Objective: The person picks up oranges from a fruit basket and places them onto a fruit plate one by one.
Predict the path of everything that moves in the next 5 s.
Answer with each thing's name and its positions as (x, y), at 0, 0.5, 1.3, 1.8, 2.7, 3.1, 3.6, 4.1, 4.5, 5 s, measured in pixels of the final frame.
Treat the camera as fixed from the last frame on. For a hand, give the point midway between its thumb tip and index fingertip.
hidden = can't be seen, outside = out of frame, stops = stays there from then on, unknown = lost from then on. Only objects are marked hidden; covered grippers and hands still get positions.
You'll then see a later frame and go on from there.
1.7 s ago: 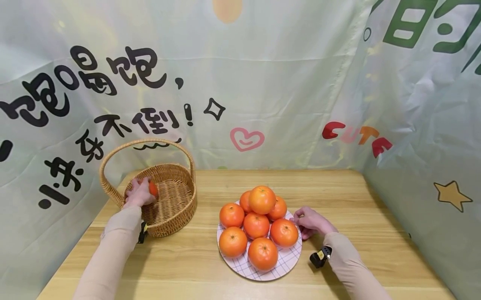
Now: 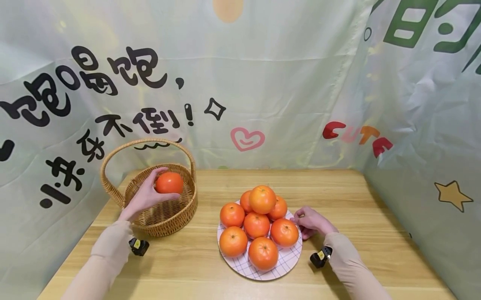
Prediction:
orange: (170, 184) (184, 183) (205, 191) (219, 200) (242, 217) (246, 222) (250, 226) stops
left hand: (176, 183) (192, 182) (212, 192) (229, 203) (249, 219) (255, 224) (259, 228) stops

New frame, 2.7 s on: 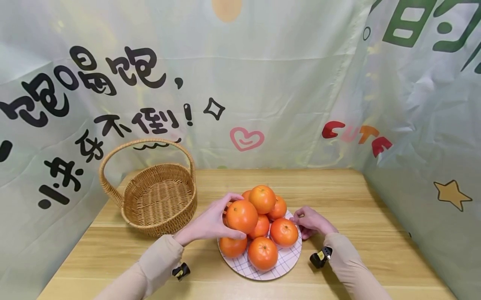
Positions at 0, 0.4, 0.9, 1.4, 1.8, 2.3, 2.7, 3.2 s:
orange: (242, 217) (245, 222) (250, 226) (251, 227) (251, 227) (250, 228) (250, 228) hidden
left hand: (249, 219) (254, 224) (258, 228) stops

